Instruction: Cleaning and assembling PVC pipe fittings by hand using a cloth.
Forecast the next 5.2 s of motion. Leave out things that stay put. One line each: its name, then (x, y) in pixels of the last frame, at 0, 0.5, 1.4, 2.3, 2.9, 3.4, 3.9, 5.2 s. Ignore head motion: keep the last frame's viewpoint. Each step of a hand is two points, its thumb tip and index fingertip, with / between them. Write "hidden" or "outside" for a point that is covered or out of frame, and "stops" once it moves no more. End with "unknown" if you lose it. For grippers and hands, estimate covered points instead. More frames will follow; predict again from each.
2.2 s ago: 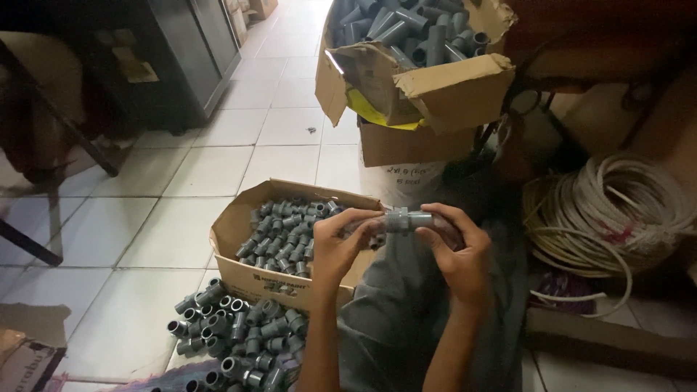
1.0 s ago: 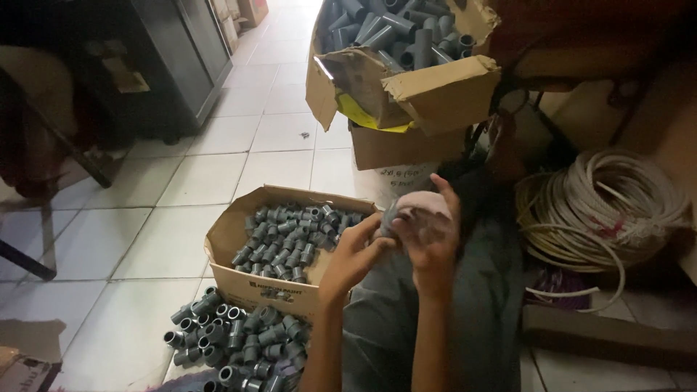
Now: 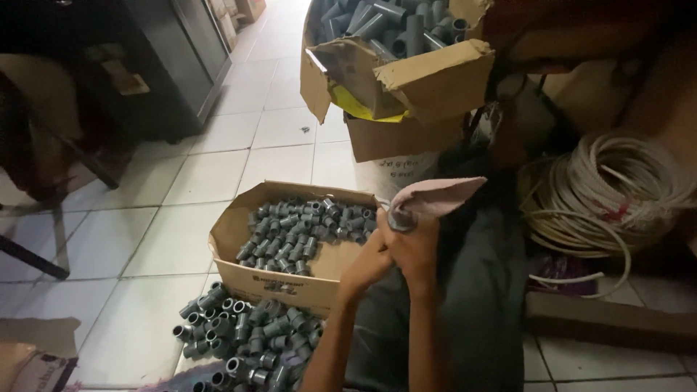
pink cloth: (433, 196) (438, 182) (423, 192) (425, 199) (422, 232) (419, 262) (240, 307) (202, 354)
gray threaded PVC fitting: (401, 219) (419, 218) (424, 218) (429, 219) (435, 216) (455, 248) (411, 271) hidden
left hand: (404, 240)/(414, 235) (411, 255)/(422, 248) (420, 261)/(432, 264) (426, 263)/(431, 271) (425, 270)/(432, 274) (413, 266)/(423, 268) (226, 326)/(239, 303) (188, 357)/(192, 357)
right hand: (378, 213)/(387, 217) (399, 220)/(399, 224) (402, 218)/(408, 225) (404, 218)/(412, 227) (407, 217)/(415, 229) (409, 232)/(417, 241) (368, 254)/(367, 261) (282, 289)/(283, 283)

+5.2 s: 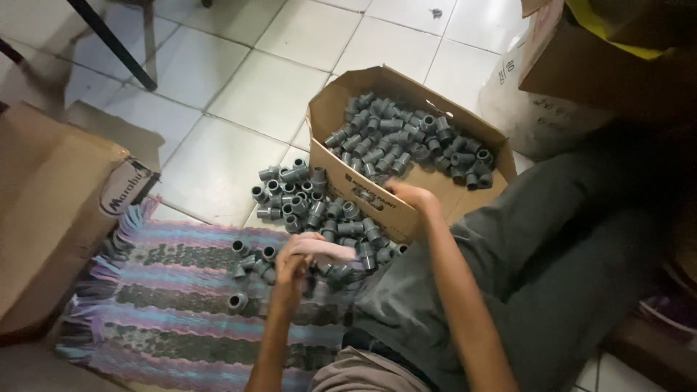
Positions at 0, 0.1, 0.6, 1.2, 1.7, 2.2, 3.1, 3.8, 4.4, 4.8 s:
pink cloth: (325, 249) (335, 251) (414, 248) (582, 163) outside outside outside (658, 219) (642, 281) (668, 219)
left hand: (311, 246)/(313, 247) (319, 250)/(325, 247) (387, 235)/(385, 231) (565, 173)/(563, 142) outside (603, 248)/(672, 245) outside (667, 220)/(690, 227) (687, 214)/outside outside
right hand: (382, 200)/(380, 192) (382, 205)/(378, 196) (397, 183)/(395, 182) outside outside outside outside outside outside outside

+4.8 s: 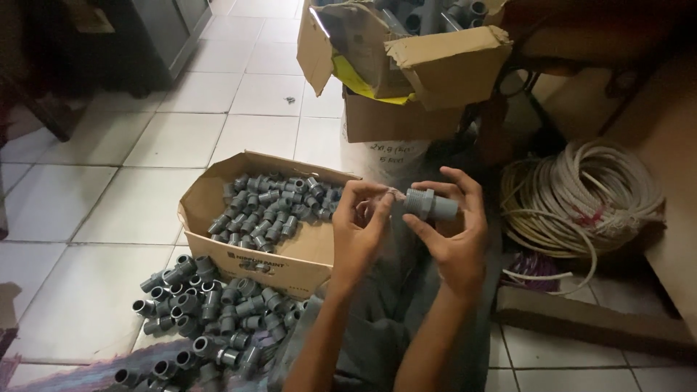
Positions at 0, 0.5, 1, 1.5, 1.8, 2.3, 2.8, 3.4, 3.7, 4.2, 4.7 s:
pink cloth: (376, 209) (383, 224) (386, 246) (381, 247) (378, 246) (386, 263) (393, 255) (389, 263) (378, 252) (381, 260) (380, 265)
gray threaded PVC fitting: (431, 206) (428, 200) (426, 206) (427, 206) (426, 210) (434, 218) (437, 211) (423, 214) (414, 208) (424, 222) (431, 223)
left hand: (392, 197)/(386, 190) (389, 199)/(406, 197) (390, 207)/(389, 193) (400, 214)/(401, 208) (390, 218)/(401, 212) (410, 218)/(408, 208) (409, 217)/(418, 207) (404, 222)/(414, 218) (393, 212)/(404, 208) (405, 228)/(395, 218) (410, 229)/(403, 218)
right hand: (401, 218)/(447, 168) (401, 210)/(436, 172) (398, 222)/(421, 189) (400, 219)/(425, 187) (401, 226)/(421, 194) (409, 238)/(426, 203) (407, 225)/(434, 193) (394, 232)/(414, 194) (387, 228)/(409, 188) (397, 245)/(411, 204) (412, 242)/(422, 207)

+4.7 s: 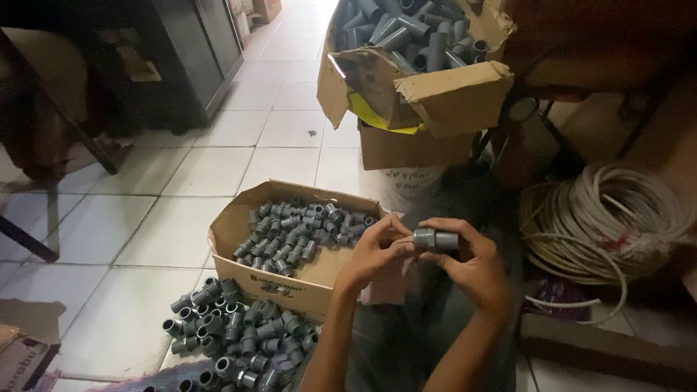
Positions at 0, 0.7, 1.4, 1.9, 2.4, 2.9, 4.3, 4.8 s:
pink cloth: (390, 281) (396, 279) (406, 300) (405, 299) (391, 294) (392, 304) (415, 248) (408, 239)
gray threaded PVC fitting: (436, 241) (436, 247) (429, 263) (413, 261) (412, 259) (412, 258) (397, 266) (393, 261)
left hand: (418, 247)/(411, 237) (411, 246)/(409, 233) (421, 268)/(420, 251) (404, 265)/(403, 250) (404, 267)/(410, 253) (411, 279)/(419, 220) (405, 280)/(412, 261) (401, 270)/(410, 249)
right hand: (419, 259)/(427, 225) (422, 265)/(426, 234) (421, 283)/(421, 245) (429, 274)/(423, 251) (427, 245)/(426, 246) (422, 242)/(420, 245) (472, 235)/(457, 215) (400, 257)/(400, 240)

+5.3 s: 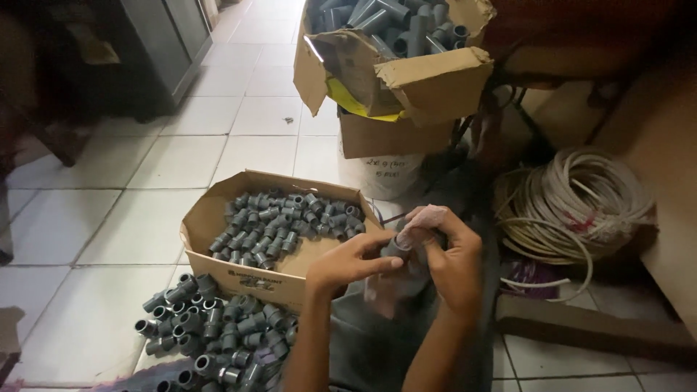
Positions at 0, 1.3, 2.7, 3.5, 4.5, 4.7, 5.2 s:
pink cloth: (423, 222) (497, 236) (479, 204) (411, 191) (386, 225) (393, 223) (403, 220)
gray threaded PVC fitting: (396, 247) (393, 258) (389, 224) (375, 199) (364, 210) (371, 212) (383, 217)
left hand: (407, 260)/(414, 251) (397, 273)/(409, 257) (382, 248)/(389, 197) (373, 212)/(360, 188) (369, 215)/(365, 192) (373, 220)/(373, 198) (389, 230)/(374, 210)
right hand: (411, 222)/(408, 233) (433, 234)/(434, 227) (448, 212)/(428, 214) (428, 201)/(436, 169) (373, 231)/(372, 189) (382, 237)/(376, 203) (390, 207)/(396, 221)

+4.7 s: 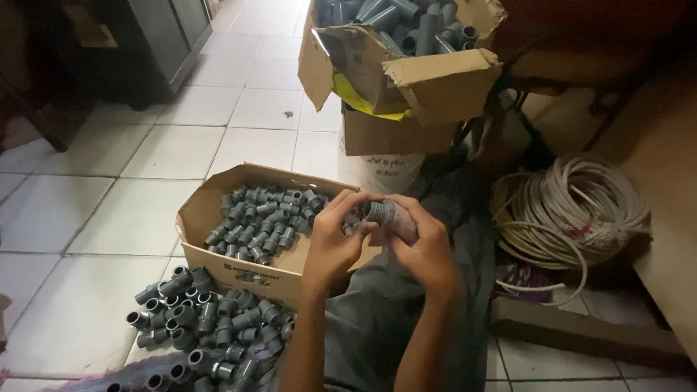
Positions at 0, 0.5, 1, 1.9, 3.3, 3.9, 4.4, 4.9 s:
pink cloth: (401, 223) (411, 221) (412, 216) (413, 213) (385, 218) (401, 213) (398, 214) (400, 207)
gray threaded PVC fitting: (380, 212) (391, 217) (392, 213) (394, 210) (369, 218) (384, 209) (376, 203) (357, 200)
left hand: (384, 220)/(384, 198) (399, 231)/(384, 211) (391, 223)/(387, 203) (389, 215)/(387, 198) (365, 212)/(350, 236) (392, 226)/(383, 191) (373, 214)/(368, 188) (356, 209)/(351, 186)
right hand: (389, 237)/(385, 202) (397, 207)/(404, 222) (401, 215)/(410, 223) (393, 217)/(404, 213) (370, 217)/(380, 209) (384, 227)/(390, 212) (370, 216)/(378, 209) (379, 209)/(386, 195)

